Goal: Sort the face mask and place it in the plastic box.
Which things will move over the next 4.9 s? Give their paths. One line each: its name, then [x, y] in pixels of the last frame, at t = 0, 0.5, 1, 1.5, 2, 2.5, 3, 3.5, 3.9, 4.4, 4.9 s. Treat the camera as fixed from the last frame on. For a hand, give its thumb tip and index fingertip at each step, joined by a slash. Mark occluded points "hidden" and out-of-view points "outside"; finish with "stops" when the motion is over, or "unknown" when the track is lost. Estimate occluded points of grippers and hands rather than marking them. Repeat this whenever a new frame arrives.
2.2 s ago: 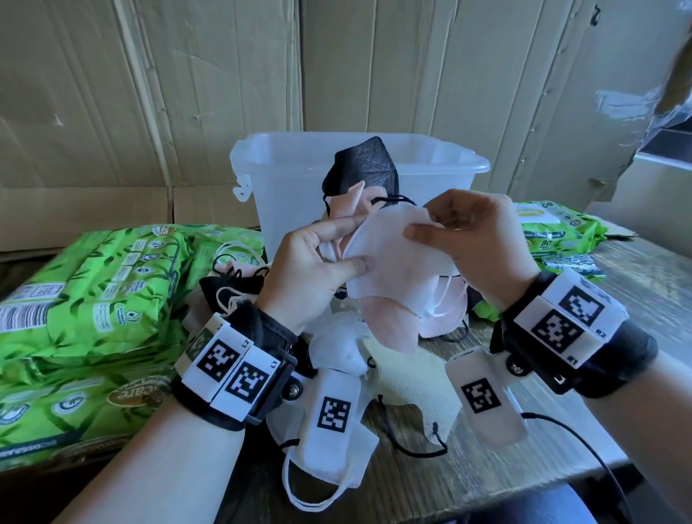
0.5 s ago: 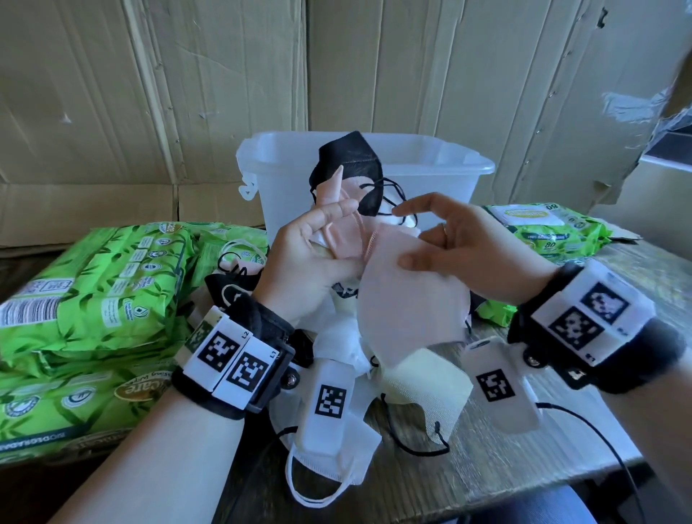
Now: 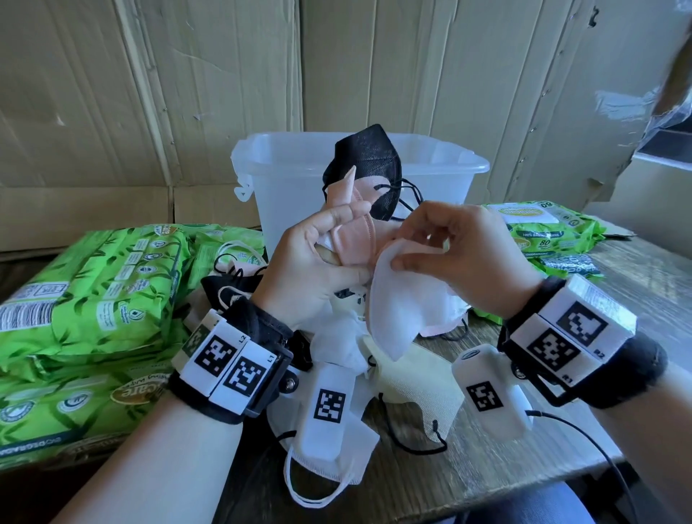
stack of pink, black and beige face masks: [381, 246] [395, 251] [392, 261] [399, 253] [399, 271] [389, 274] [394, 273] [405, 273] [418, 271] [413, 283] [407, 289]
left hand: [371, 277]/[371, 213] [366, 269]/[364, 241] [389, 273]/[376, 220] [379, 239]/[364, 210] [367, 221]/[388, 257] [369, 254]/[376, 227] [369, 243]/[384, 234] [385, 259]/[391, 232] [385, 256]/[395, 233] [403, 268]/[395, 260] [392, 261]/[380, 259]
right hand: [389, 263]/[398, 243] [403, 238]/[394, 228] [390, 254]/[371, 244] [434, 226]/[425, 220] [398, 252]/[386, 261] [489, 141]/[502, 138] [403, 237]/[387, 194] [409, 225]/[417, 215] [421, 230]/[433, 172] [420, 191]/[427, 201] [500, 158]/[509, 165]

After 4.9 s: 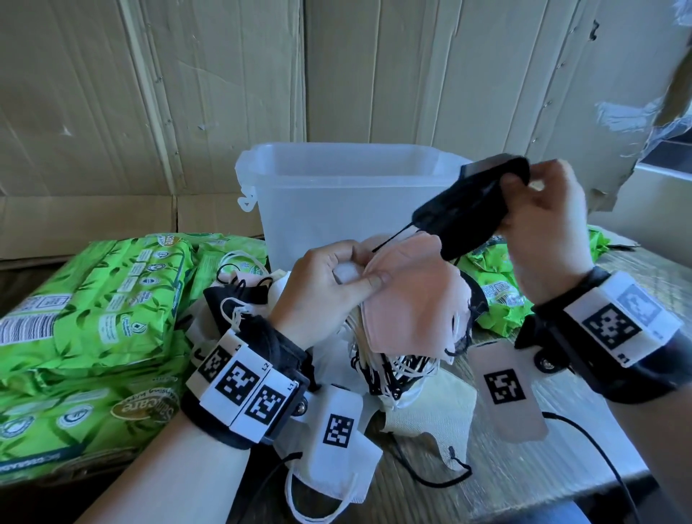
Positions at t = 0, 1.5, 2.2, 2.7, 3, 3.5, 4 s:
stack of pink, black and beige face masks: [411, 303] [421, 300] [412, 291] [435, 264] [419, 272] [411, 280] [418, 277]
left hand: [395, 273]/[383, 271] [407, 277]/[409, 272] [402, 293]/[399, 232] [345, 225]/[389, 246] [405, 269]/[405, 256] [388, 279]/[388, 220] [391, 279]/[396, 215]
right hand: [504, 171]/[513, 179] [421, 260]/[430, 207] [406, 285]/[430, 263] [449, 240]/[460, 208] [411, 252]/[444, 198] [432, 247]/[450, 231] [440, 231]/[453, 198]

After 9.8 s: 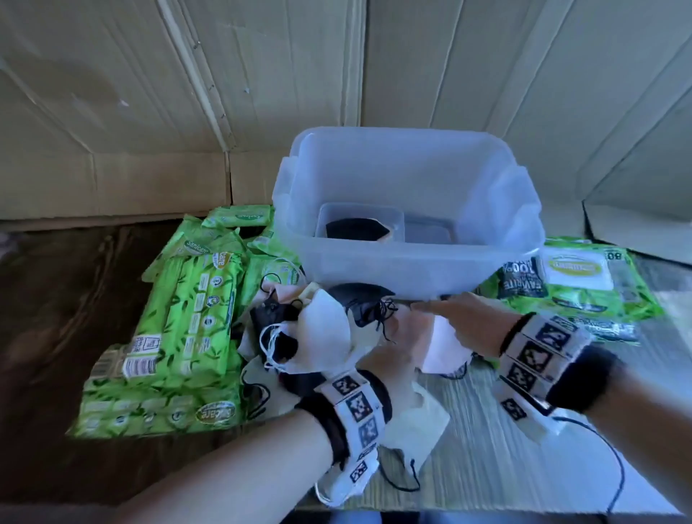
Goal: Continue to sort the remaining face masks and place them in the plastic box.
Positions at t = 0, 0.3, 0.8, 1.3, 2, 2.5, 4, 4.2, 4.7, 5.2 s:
beige face mask with black loops: [419, 423] [415, 420] [431, 367] [400, 385] [385, 373] [397, 385] hidden hidden [379, 371] [378, 367]
pink face mask with black loops: [435, 340] [430, 321] [477, 358] [493, 344] [444, 327] [415, 367] [455, 342] [403, 345] hidden hidden
black face mask: [475, 324] [475, 324] [475, 324] [475, 324] [475, 324] [475, 324] [475, 324] [475, 324] [475, 324] [449, 319]
left hand: [414, 390]/[400, 361] [404, 385]/[404, 384] [413, 329]/[423, 317] [393, 337]/[412, 338] [383, 335]/[405, 336] [387, 378]/[408, 365] [387, 360]/[390, 359] [377, 346]/[401, 332] [376, 345]/[388, 332] [376, 345]/[392, 340]
right hand: [422, 316]/[425, 312] [465, 321]/[461, 318] [507, 374]/[500, 378] [527, 370]/[538, 377] [427, 329]/[435, 345] [427, 370]/[432, 375] [465, 360]/[475, 365] [401, 363]/[407, 367] [438, 352]/[462, 307] [436, 348]/[446, 304]

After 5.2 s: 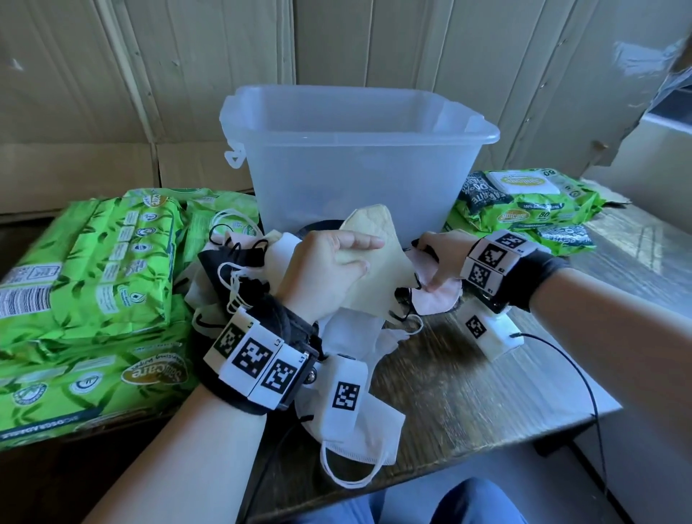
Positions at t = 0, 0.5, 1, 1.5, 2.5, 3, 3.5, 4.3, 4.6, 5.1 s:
beige face mask with black loops: [378, 259] [376, 247] [361, 253] [338, 239] [355, 281] [345, 274] [350, 268] [358, 258] [367, 253] [361, 257]
pale pink face mask: [435, 286] [434, 263] [390, 247] [378, 260] [383, 261] [379, 258] [380, 229] hidden hidden hidden
black face mask: [428, 255] [436, 188] [425, 227] [500, 172] [464, 293] stops
cream face mask with black loops: hidden hidden [404, 272] [407, 244] [402, 258] [441, 221] [412, 282] [397, 288] [407, 281] [405, 279]
left hand: [366, 261]/[385, 240] [398, 267]/[405, 238] [403, 266]/[399, 238] [367, 261]/[366, 221] [373, 257]/[381, 243] [374, 234]/[378, 236] [386, 270]/[387, 259] [385, 254]/[391, 263] [392, 268]/[397, 268] [400, 278]/[374, 245]
right hand: [423, 290]/[420, 247] [428, 242]/[432, 204] [411, 221]/[416, 219] [507, 201]/[504, 132] [412, 282]/[402, 245] [469, 186]/[466, 191] [407, 268]/[420, 248] [387, 250]/[395, 235] [391, 248]/[407, 236] [388, 271]/[397, 243]

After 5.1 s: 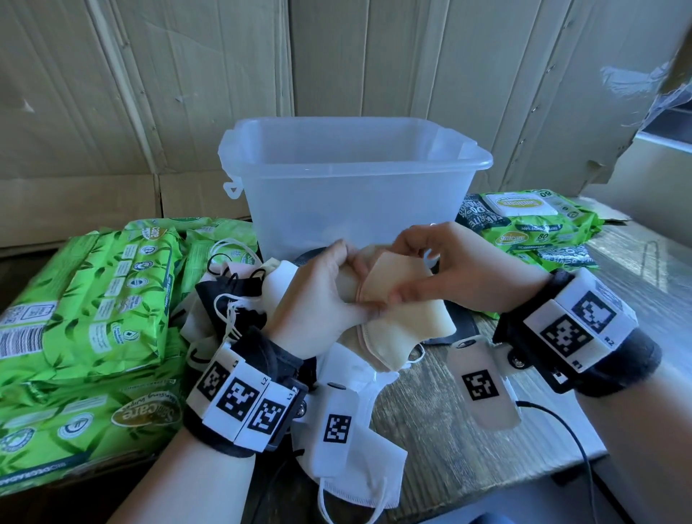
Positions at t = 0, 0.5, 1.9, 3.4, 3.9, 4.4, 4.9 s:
beige face mask with black loops: [357, 286] [361, 267] hidden hidden hidden hidden hidden
pink face mask with black loops: hidden hidden [375, 275] [314, 244] [316, 245] [318, 245] [360, 248]
black face mask: [460, 324] [460, 324] [460, 324] [398, 362] [393, 393] [405, 333] [407, 299]
cream face mask with black loops: [402, 308] [447, 223] hidden hidden hidden hidden hidden
white face mask: hidden [351, 354] [351, 354] [351, 354] [351, 354] [362, 312] [363, 296]
left hand: [397, 308]/[370, 274] [358, 235]/[377, 248] [371, 280]/[364, 211] [306, 249]/[325, 227] [305, 246]/[324, 226] [303, 248]/[324, 226] [391, 278]/[367, 295]
right hand: [386, 300]/[393, 272] [439, 215]/[463, 222] [383, 269]/[378, 238] [365, 333]/[363, 338] [336, 362]/[340, 353] [380, 284]/[387, 280] [388, 246]/[396, 245]

